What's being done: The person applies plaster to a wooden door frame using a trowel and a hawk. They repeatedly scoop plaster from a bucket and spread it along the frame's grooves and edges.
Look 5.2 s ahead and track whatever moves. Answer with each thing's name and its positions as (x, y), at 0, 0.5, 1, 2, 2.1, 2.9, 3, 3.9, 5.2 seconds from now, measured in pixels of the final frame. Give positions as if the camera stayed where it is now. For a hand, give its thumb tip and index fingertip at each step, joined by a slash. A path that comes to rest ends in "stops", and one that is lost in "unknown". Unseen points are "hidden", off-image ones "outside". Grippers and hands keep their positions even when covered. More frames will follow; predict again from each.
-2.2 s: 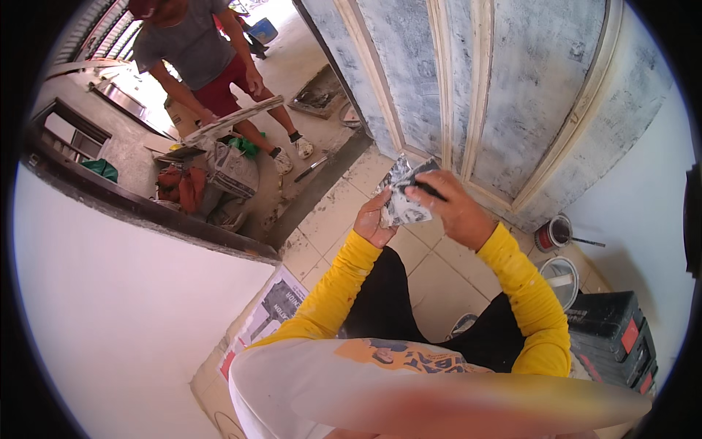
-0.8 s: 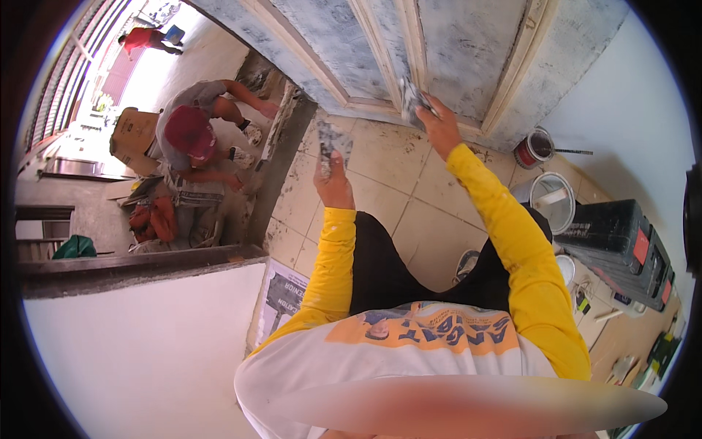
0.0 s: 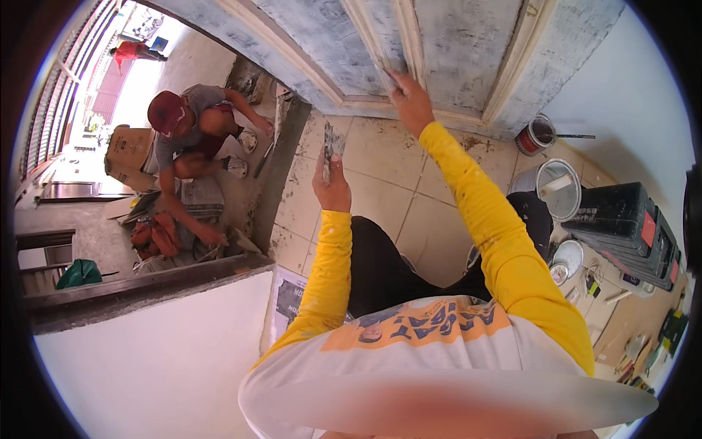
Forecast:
small metal scraper blade: (331, 148) (337, 140) (338, 136) (358, 169) (376, 173) (333, 143) (343, 154) (343, 143) (344, 145)
wide metal scraper blade: (388, 80) (390, 64) (386, 59) (413, 138) (429, 151) (377, 156) (395, 145) (397, 77) (394, 74)
left hand: (335, 157)/(327, 148) (342, 148)/(333, 138) (345, 147)/(336, 137) (340, 152)/(349, 141) (350, 153)/(361, 143) (348, 146)/(335, 124) (364, 154)/(357, 130) (346, 152)/(338, 139) (348, 152)/(340, 138)
right hand: (389, 85)/(389, 66) (386, 75)/(388, 56) (382, 69)/(385, 49) (426, 137)/(407, 113) (430, 134)/(408, 116) (411, 141)/(386, 129) (423, 131)/(402, 113) (393, 81)/(398, 65) (395, 84)/(395, 62)

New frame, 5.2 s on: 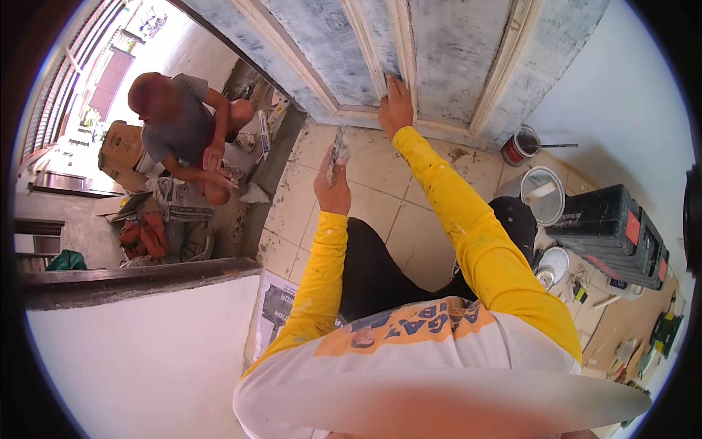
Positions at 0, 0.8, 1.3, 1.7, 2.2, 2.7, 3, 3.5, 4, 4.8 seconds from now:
small metal scraper blade: (337, 153) (342, 149) (350, 160) (355, 164) (338, 154) (339, 152) (344, 152) (340, 156) (345, 171) (372, 159)
wide metal scraper blade: (387, 88) (392, 89) (408, 138) (398, 140) (394, 90) (384, 104) (405, 114) (408, 76) (427, 151) (539, 185)
plaster bucket: (539, 196) (539, 196) (539, 196) (539, 196) (539, 196) (539, 196) (539, 196) (539, 196) (539, 196) (517, 195)
left hand: (341, 159)/(334, 147) (345, 158)/(338, 148) (334, 159)/(339, 149) (345, 158)/(343, 150) (332, 155)/(326, 148) (334, 154)/(330, 148) (340, 154)/(333, 145) (340, 158)/(333, 148) (326, 164)/(339, 152) (348, 145)/(365, 139)
right hand: (388, 98)/(389, 77) (393, 102)/(386, 81) (422, 148)/(388, 146) (420, 154)/(389, 156) (389, 104)/(392, 79) (387, 110)/(378, 89) (412, 102)/(413, 93) (420, 46)/(414, 44) (440, 171)/(417, 163) (549, 188)/(545, 187)

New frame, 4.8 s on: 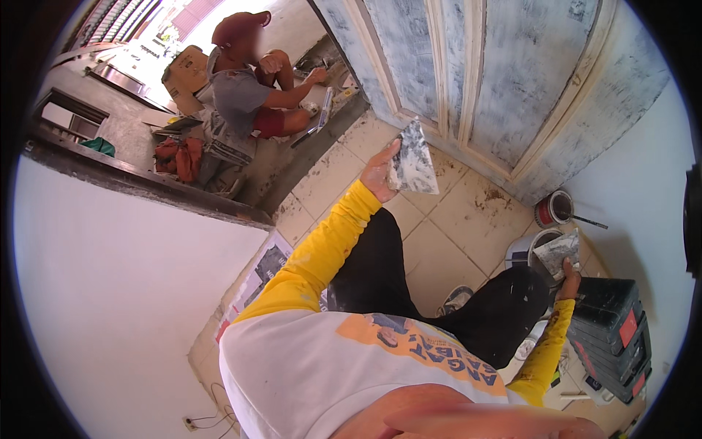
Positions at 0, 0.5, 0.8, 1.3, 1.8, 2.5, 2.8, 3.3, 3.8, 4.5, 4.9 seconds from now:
small metal scraper blade: (414, 162) (420, 167) (422, 174) (447, 200) (370, 186) (308, 126) (303, 143) (369, 140) (351, 149) (332, 151) (337, 155)
wide metal scraper blade: (558, 252) (504, 215) (503, 213) (476, 192) (397, 165) (365, 78) (374, 118) (444, 112) (400, 117) (373, 128) (375, 131)
plaster bucket: (534, 255) (486, 226) (480, 225) (461, 216) (391, 190) (375, 189) stops
left hand: (397, 142)/(414, 142) (406, 149)/(422, 150) (416, 151)/(430, 157) (446, 184)/(456, 196) (358, 174)/(373, 173) (288, 123)/(297, 112) (281, 139)/(291, 127) (346, 131)/(356, 122) (331, 142)/(339, 133) (321, 148)/(326, 141) (325, 149)/(329, 145)
right hand: (567, 259)/(564, 257) (521, 219)/(518, 219) (518, 215)/(516, 217) (485, 198)/(490, 201) (400, 164)/(413, 168) (374, 95)/(374, 92) (373, 135)/(376, 121) (436, 131)/(433, 121) (393, 130)/(392, 122) (355, 157)/(356, 148) (366, 159)/(364, 156)

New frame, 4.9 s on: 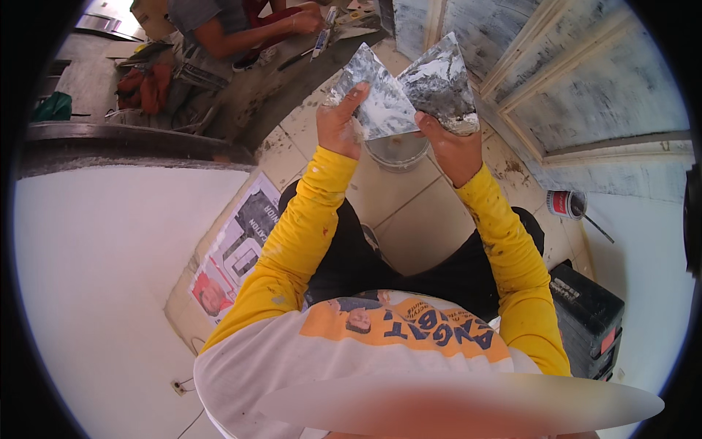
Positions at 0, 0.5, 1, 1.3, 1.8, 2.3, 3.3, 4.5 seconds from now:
small metal scraper blade: (373, 99) (396, 105) (375, 101) (359, 128) (359, 135) (368, 127) (327, 128) (379, 114)
wide metal scraper blade: (441, 83) (458, 102) (442, 127) (392, 153) (414, 140) (455, 169) (415, 142) (435, 103)
wooden stirring stick: (407, 128) (407, 128) (407, 128) (407, 128) (407, 128) (407, 128) (383, 116) hidden
left hand: (359, 89)/(362, 82) (387, 97)/(387, 88) (354, 94)/(361, 84) (342, 130)/(349, 115) (351, 135)/(353, 124) (383, 101)/(380, 103) (337, 84)/(349, 81) (348, 92)/(367, 89)
right hand: (422, 117)/(417, 112) (436, 136)/(437, 121) (444, 148)/(447, 129) (420, 173)/(395, 149) (420, 138)/(418, 114) (463, 157)/(465, 145) (425, 131)/(425, 128) (451, 138)/(429, 116)

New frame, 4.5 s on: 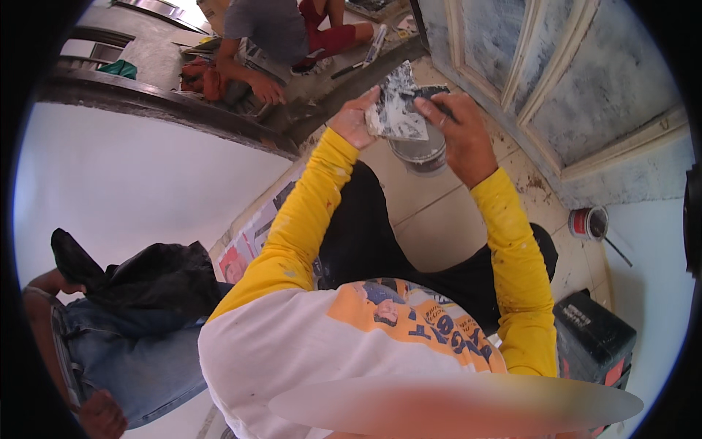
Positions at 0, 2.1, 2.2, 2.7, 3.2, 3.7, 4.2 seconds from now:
small metal scraper blade: (396, 110) (423, 94) (427, 88) (396, 69) (420, 83) (400, 70) (418, 70)
wide metal scraper blade: (430, 94) (465, 79) (471, 66) (511, 69) (469, 74) (504, 81) (501, 64)
left hand: (371, 89)/(387, 89) (398, 75)/(420, 71) (397, 68)/(424, 63) (367, 61)/(394, 55) (389, 59)/(404, 54) (380, 60)/(391, 53) (394, 58)/(405, 53)
right hand: (448, 126)/(422, 103) (595, 217)/(596, 209) (576, 170)/(575, 152) (519, 90)/(502, 47) (511, 105)/(474, 91) (497, 85)/(510, 74) (489, 69)/(499, 56)

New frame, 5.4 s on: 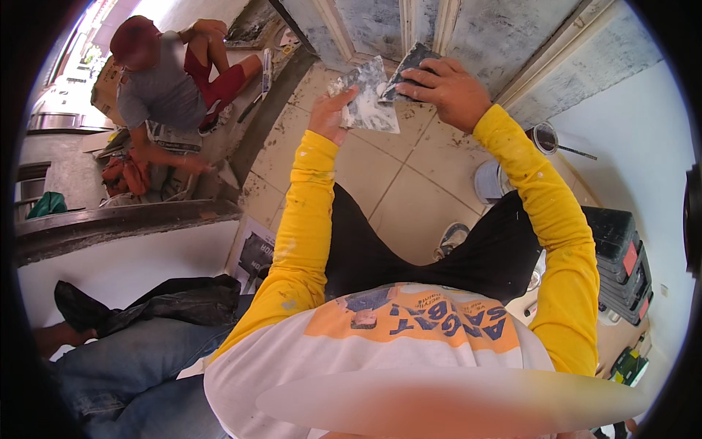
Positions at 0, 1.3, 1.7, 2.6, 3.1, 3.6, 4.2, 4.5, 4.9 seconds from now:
small metal scraper blade: (366, 98) (342, 81) (346, 81) (344, 82) (360, 82) (334, 86) (324, 67) (322, 74) (328, 71)
wide metal scraper blade: (408, 72) (419, 56) (420, 53) (415, 61) (388, 65) (383, 100) (427, 78) (421, 71) (413, 70)
left hand: (348, 88)/(352, 85) (320, 80)/(323, 72) (324, 79)/(327, 69) (322, 80)/(327, 71) (336, 77)/(345, 71) (343, 92)/(341, 72) (323, 73)/(313, 65) (325, 80)/(309, 74) (332, 77)/(318, 73)
right hand: (437, 95)/(402, 89) (415, 64)/(423, 44) (411, 65)/(415, 43) (410, 67)/(418, 52) (420, 92)/(393, 71) (405, 84)/(391, 83) (425, 84)/(431, 72) (417, 74)/(425, 63) (406, 80)/(411, 65)

